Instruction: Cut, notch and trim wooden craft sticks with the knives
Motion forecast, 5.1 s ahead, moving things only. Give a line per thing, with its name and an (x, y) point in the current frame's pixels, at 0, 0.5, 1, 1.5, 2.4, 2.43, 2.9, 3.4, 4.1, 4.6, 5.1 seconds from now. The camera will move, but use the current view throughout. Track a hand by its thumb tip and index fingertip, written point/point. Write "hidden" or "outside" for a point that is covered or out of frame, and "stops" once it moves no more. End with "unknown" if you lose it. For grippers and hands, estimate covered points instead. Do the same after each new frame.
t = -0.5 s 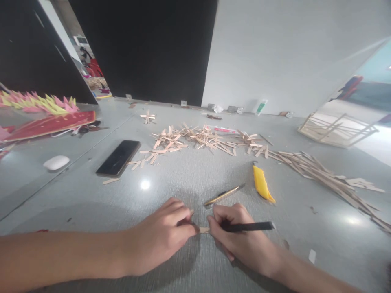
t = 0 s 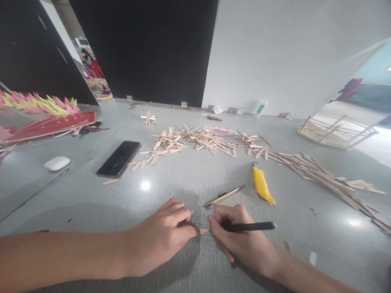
left hand: (189, 228)/(197, 236) (187, 230)/(196, 238) (189, 229)/(197, 237) (189, 229)/(198, 235) (184, 229)/(188, 241) (184, 229)/(188, 241) (185, 229)/(189, 241) stops

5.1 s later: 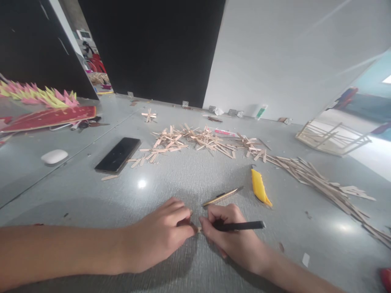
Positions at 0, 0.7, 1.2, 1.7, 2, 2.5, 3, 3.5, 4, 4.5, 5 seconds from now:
black pen: (236, 226) (237, 225) (236, 225) (235, 225) (239, 218) (236, 223) stops
right hand: (199, 220)/(218, 234) (200, 218)/(217, 234) (200, 217)/(217, 233) (199, 219)/(220, 234) (203, 211)/(217, 230) (200, 216)/(218, 231) (200, 215)/(219, 231) (200, 215)/(218, 229) (199, 216)/(219, 229) (202, 216)/(220, 229) (203, 216)/(223, 228)

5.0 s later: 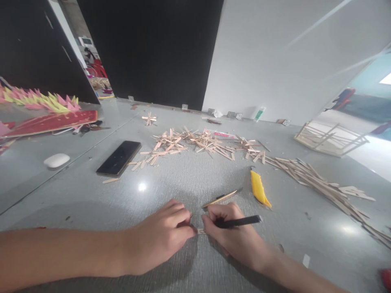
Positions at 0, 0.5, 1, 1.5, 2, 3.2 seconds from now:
black pen: (235, 222) (235, 221) (236, 219) (236, 220) (236, 220) (231, 187)
marked wooden craft stick: (200, 231) (200, 231) (201, 231) (201, 232) (201, 232) (197, 218)
left hand: (186, 230)/(196, 238) (186, 229)/(197, 237) (187, 229)/(197, 237) (187, 229)/(196, 237) (187, 228)/(195, 238) (182, 205)/(191, 216)
right hand: (203, 218)/(222, 230) (205, 218)/(224, 230) (205, 219)/(221, 232) (205, 218)/(221, 232) (204, 222)/(223, 233) (239, 178)/(236, 174)

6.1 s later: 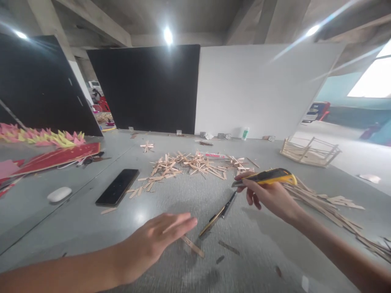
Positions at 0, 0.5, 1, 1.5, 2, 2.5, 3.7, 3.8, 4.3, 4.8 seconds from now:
yellow utility knife: (269, 179) (265, 187) (248, 247) (249, 250) (247, 247) (246, 255) stops
marked wooden craft stick: (191, 245) (199, 252) (201, 258) (201, 258) (202, 256) stops
left hand: (166, 232)/(195, 225) (190, 273)/(204, 257) (193, 290)/(205, 264) (190, 291)/(207, 264) (192, 292)/(205, 262) outside/(207, 259) outside/(207, 260) outside/(208, 259) outside/(209, 258) outside/(208, 259)
right hand: (243, 178)/(237, 180) (228, 194)/(227, 201) (203, 238)/(209, 250) (203, 239)/(208, 252) (205, 237)/(212, 253) (209, 237)/(212, 255) (203, 236)/(216, 257) stops

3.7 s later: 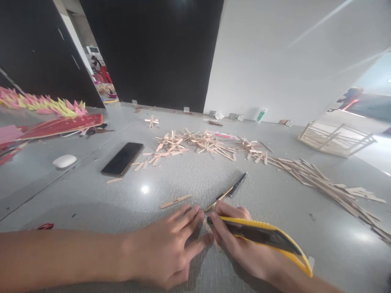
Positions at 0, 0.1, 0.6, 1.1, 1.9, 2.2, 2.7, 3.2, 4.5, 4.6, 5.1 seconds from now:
yellow utility knife: (261, 236) (261, 236) (260, 235) (260, 234) (257, 241) (259, 247) (266, 251) (261, 234) (268, 249) (269, 246) (274, 229)
marked wooden craft stick: (210, 230) (209, 229) (209, 229) (209, 229) (208, 226) (207, 226) (207, 225) (208, 227) (206, 225) (203, 228) (201, 240)
left hand: (192, 265)/(213, 234) (193, 266)/(213, 233) (195, 260)/(215, 233) (195, 262)/(214, 233) (200, 274)/(214, 237) (202, 263)/(210, 239) (199, 261)/(212, 238) (200, 269)/(213, 238) (196, 251)/(204, 224) (191, 245)/(205, 233) (179, 227)/(199, 250)
right hand: (211, 213)/(222, 232) (210, 212)/(221, 232) (211, 214)/(220, 232) (211, 214)/(220, 232) (214, 212)/(216, 234) (210, 214)/(218, 236) (213, 220)/(225, 240) (210, 213)/(219, 231) (215, 215)/(227, 237) (216, 212)/(227, 234) (220, 203)/(227, 227)

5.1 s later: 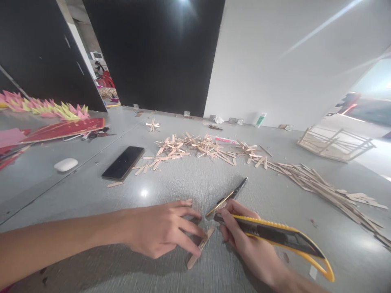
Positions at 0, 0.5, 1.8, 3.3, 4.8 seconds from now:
yellow utility knife: (275, 236) (265, 235) (258, 241) (261, 244) (260, 244)
marked wooden craft stick: (201, 247) (209, 235) stops
left hand: (179, 234)/(199, 257) (196, 285)/(215, 242) (193, 273)/(221, 242) (196, 280)/(224, 242) (198, 278)/(224, 240)
right hand: (220, 209)/(227, 234) (215, 217)/(225, 239) (209, 217)/(218, 236) (210, 218)/(221, 239) (214, 219)/(220, 241)

